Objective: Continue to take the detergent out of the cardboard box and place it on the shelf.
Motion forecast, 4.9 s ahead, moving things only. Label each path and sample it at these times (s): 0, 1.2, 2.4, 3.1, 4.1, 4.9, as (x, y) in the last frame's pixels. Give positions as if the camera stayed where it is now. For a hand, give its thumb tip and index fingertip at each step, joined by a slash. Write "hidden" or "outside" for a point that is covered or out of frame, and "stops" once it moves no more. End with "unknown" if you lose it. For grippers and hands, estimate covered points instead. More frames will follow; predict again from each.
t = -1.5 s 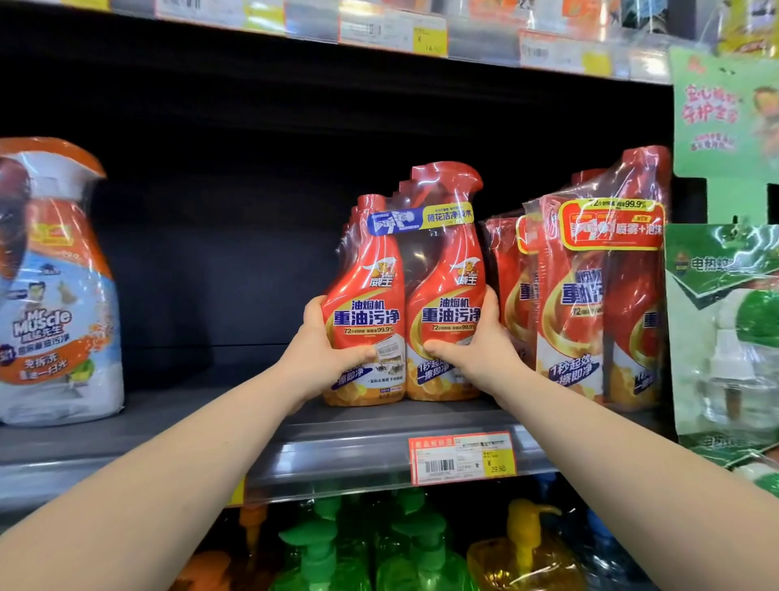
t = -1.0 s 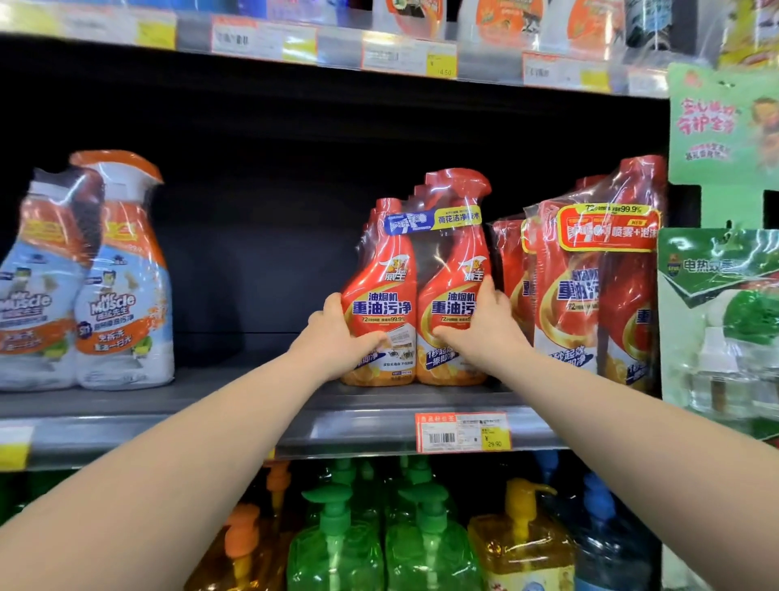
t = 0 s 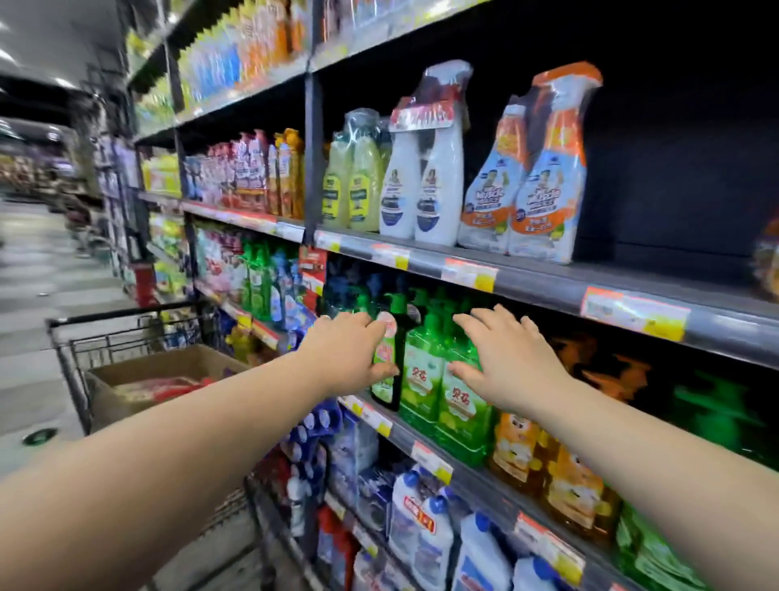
left hand: (401, 364)/(380, 325) (70, 362)/(63, 345) (101, 342)/(104, 337) (141, 369)/(146, 366) (141, 388)/(157, 379) (138, 380)/(141, 376)
right hand: (442, 359)/(452, 308) (132, 357)/(152, 336) (147, 355)/(174, 346) (161, 383)/(184, 381) (157, 387)/(171, 400) (160, 382)/(171, 391)

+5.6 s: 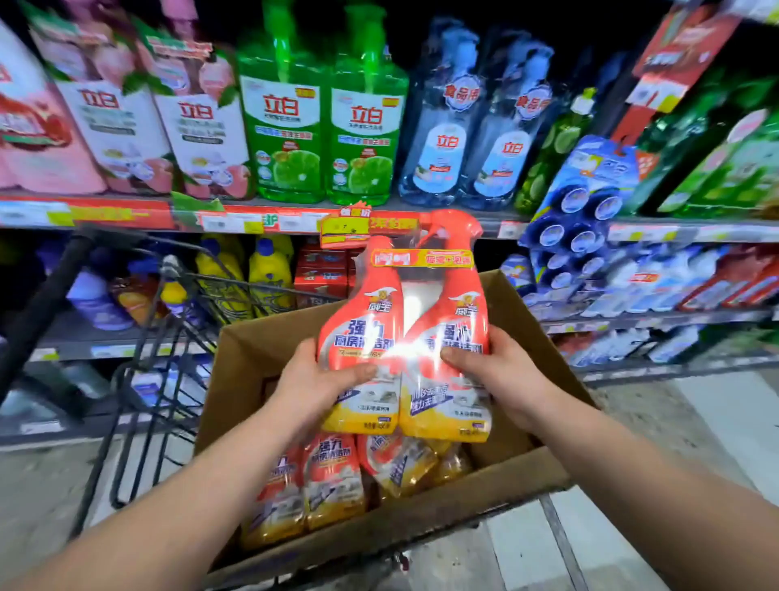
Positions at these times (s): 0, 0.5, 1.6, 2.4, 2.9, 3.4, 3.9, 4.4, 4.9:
red kitchen cleaner twin pack with yellow band: (405, 341) (701, 352) outside outside outside outside outside outside outside
left hand: (383, 371)/(344, 352) (706, 391)/(593, 327) outside outside outside outside outside outside outside
right hand: (439, 355)/(446, 339) (751, 391)/(753, 370) outside outside outside outside outside outside outside

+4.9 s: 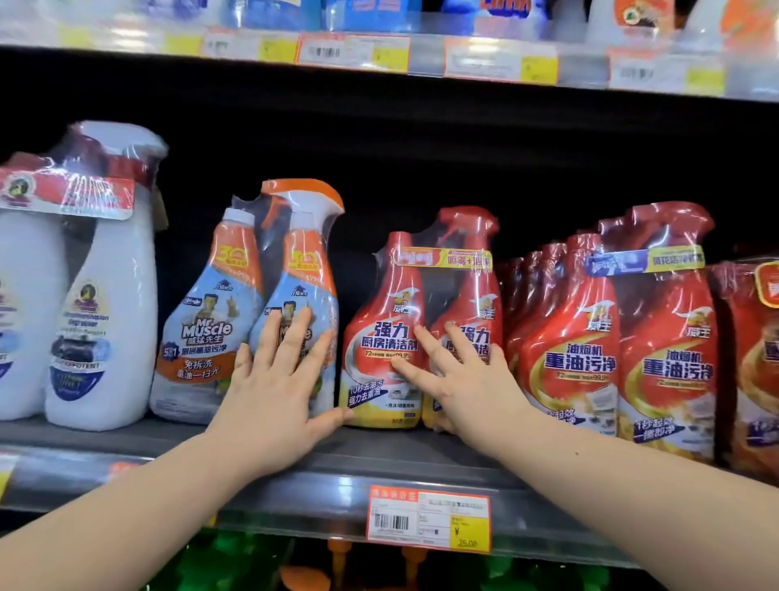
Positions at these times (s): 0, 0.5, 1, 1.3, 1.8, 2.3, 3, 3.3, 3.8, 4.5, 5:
red kitchen cleaner twin pack with yellow band: (424, 329) (413, 355) (420, 356) (422, 354) (416, 329) (414, 328) (411, 327) (418, 320) stops
blue and orange Mr Muscle twin pack: (247, 314) (247, 314) (247, 314) (247, 314) (247, 314) (247, 314) (247, 314) (247, 314) (263, 313) stops
left hand: (350, 408)/(325, 317) (348, 408)/(321, 345) (350, 390)/(320, 336) (351, 406)/(320, 336) (347, 409)/(320, 333) (348, 410)/(321, 333) (343, 411)/(322, 341) (338, 388)/(317, 314) (264, 394)/(241, 306) (252, 399)/(209, 312) (253, 398)/(215, 327)
right hand: (428, 413)/(390, 349) (395, 357)/(438, 299) (417, 306)/(462, 295) (415, 297)/(465, 281) (434, 274)/(470, 260) (437, 288)/(464, 280) (435, 306)/(464, 283) (337, 295)/(335, 305) (292, 348)/(305, 320) (290, 347)/(310, 330) (305, 367)/(320, 331)

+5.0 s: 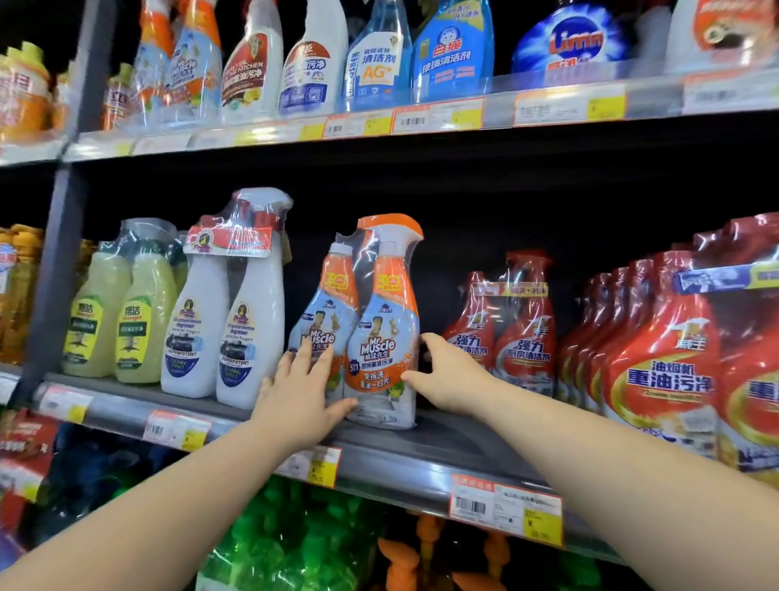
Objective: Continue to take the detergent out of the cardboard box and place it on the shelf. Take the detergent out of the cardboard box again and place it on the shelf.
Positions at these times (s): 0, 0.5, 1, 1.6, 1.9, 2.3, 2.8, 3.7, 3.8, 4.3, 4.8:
blue and orange Mr Muscle twin pack: (359, 327) (333, 331) stops
left hand: (358, 393)/(330, 335) (205, 509)/(176, 440) outside unknown
right hand: (398, 370)/(410, 341) (261, 512)/(267, 415) outside unknown

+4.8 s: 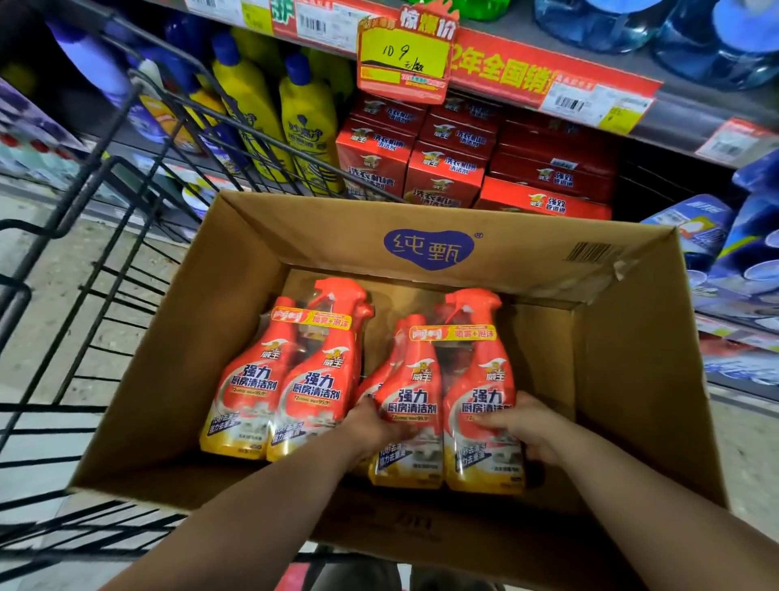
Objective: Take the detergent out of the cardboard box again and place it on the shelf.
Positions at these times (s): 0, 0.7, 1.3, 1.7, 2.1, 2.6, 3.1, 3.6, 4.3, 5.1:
red kitchen cleaner twin pack with yellow band: (444, 396) (461, 343) outside outside hidden hidden hidden hidden hidden hidden
left hand: (421, 434)/(393, 406) (421, 402)/(385, 353) outside unknown
right hand: (464, 426)/(481, 410) (496, 391)/(526, 359) outside unknown

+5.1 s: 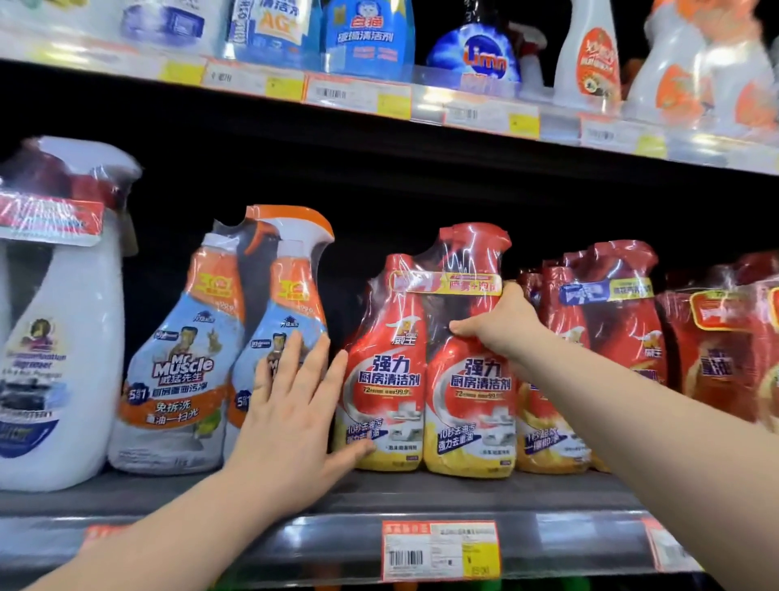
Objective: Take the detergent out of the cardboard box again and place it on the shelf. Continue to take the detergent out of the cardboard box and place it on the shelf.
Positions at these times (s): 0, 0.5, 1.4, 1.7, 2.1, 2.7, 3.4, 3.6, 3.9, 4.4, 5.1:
red kitchen cleaner twin pack with yellow band: (428, 363) (411, 359) (408, 357) (411, 359) (409, 349) (381, 352) (381, 352) hidden hidden hidden hidden
left hand: (370, 438)/(333, 368) (370, 443)/(334, 363) (364, 447)/(334, 371) (363, 450)/(334, 375) (362, 442)/(330, 380) (294, 452)/(258, 362) unknown
right hand: (444, 327)/(484, 298) (429, 324)/(452, 297) (443, 298)/(449, 290) (443, 297)/(450, 289) (436, 305)/(449, 291) (377, 405)/(375, 340) unknown

